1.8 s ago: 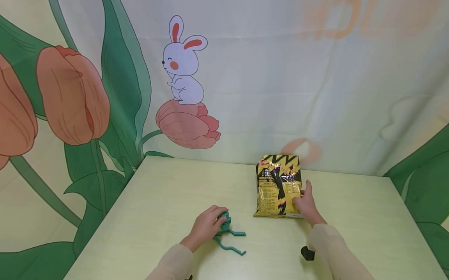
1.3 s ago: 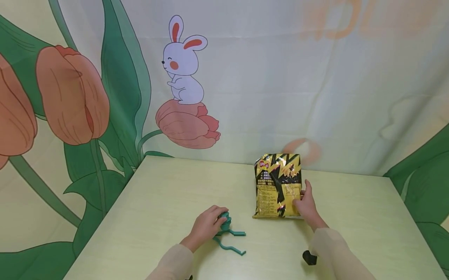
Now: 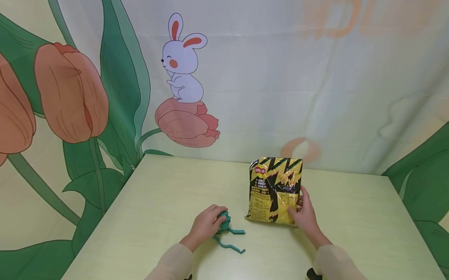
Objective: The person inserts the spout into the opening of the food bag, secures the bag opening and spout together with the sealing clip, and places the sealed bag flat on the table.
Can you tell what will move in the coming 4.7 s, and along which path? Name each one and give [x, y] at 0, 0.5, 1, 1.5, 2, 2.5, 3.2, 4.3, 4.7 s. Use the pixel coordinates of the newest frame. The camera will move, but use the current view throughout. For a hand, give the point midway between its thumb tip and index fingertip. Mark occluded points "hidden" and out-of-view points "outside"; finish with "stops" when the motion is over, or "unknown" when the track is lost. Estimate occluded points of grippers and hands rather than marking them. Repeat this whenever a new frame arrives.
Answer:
yellow and black snack bag: [274, 191] [275, 194] [277, 198] [277, 199] [278, 200] [283, 202] stops
teal capped spout: [224, 220] [224, 220] [224, 219] [224, 219] [224, 218] [226, 217] [228, 205] [233, 196] [233, 196]
left hand: [222, 206] [222, 205] [223, 205] [223, 206] [222, 205] [224, 203] [225, 192] [228, 185] unknown
right hand: [282, 189] [283, 192] [283, 196] [285, 191] [285, 191] [290, 192] [290, 191] [294, 186] [295, 182]

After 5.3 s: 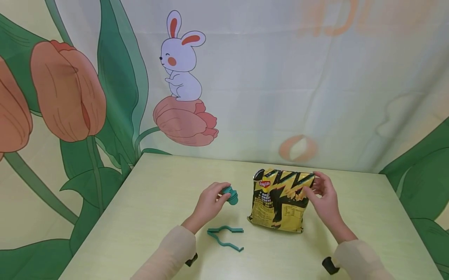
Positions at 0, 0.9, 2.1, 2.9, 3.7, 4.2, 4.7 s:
teal capped spout: [231, 195] [231, 195] [236, 189] [242, 180] [248, 172] [252, 173] [254, 175]
left hand: [225, 184] [225, 184] [229, 178] [234, 170] [238, 165] [241, 165] [244, 167]
right hand: [294, 174] [285, 169] [269, 170] stops

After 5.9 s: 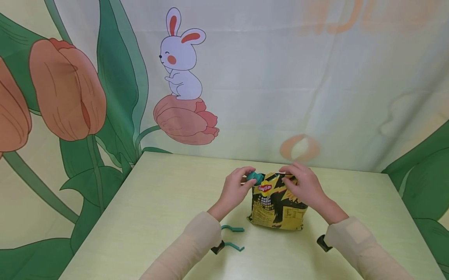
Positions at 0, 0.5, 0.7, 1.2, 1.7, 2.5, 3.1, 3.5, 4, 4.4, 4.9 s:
right hand: [270, 171] [259, 173] [257, 174] [253, 174] stops

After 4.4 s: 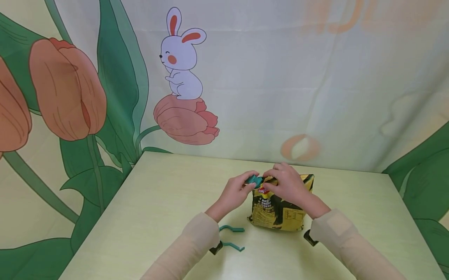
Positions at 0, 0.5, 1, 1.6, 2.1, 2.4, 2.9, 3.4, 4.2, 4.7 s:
left hand: [249, 174] [250, 173] [249, 174] [250, 173] [250, 172] [244, 172] [238, 178] [233, 189] [226, 209] [223, 214]

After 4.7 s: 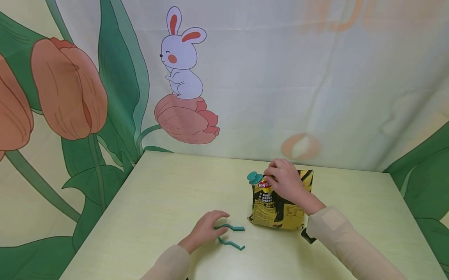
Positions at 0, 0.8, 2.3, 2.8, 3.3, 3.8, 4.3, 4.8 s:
teal sealing clip: [227, 234] [226, 234] [226, 234] [227, 233] [227, 229] [226, 224] [226, 217] [226, 212]
left hand: [223, 213] [218, 220] [213, 225] [214, 225] [214, 223] [214, 218] [215, 214] [216, 210]

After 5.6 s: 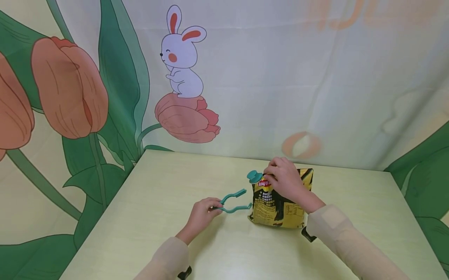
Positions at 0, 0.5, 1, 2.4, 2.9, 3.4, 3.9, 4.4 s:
teal sealing clip: [229, 203] [233, 199] [237, 195] [245, 189] [249, 187] [252, 185] [254, 184] [256, 184]
left hand: [219, 202] [222, 198] [225, 195] [232, 189] [235, 187] [238, 185] [240, 184] [243, 183]

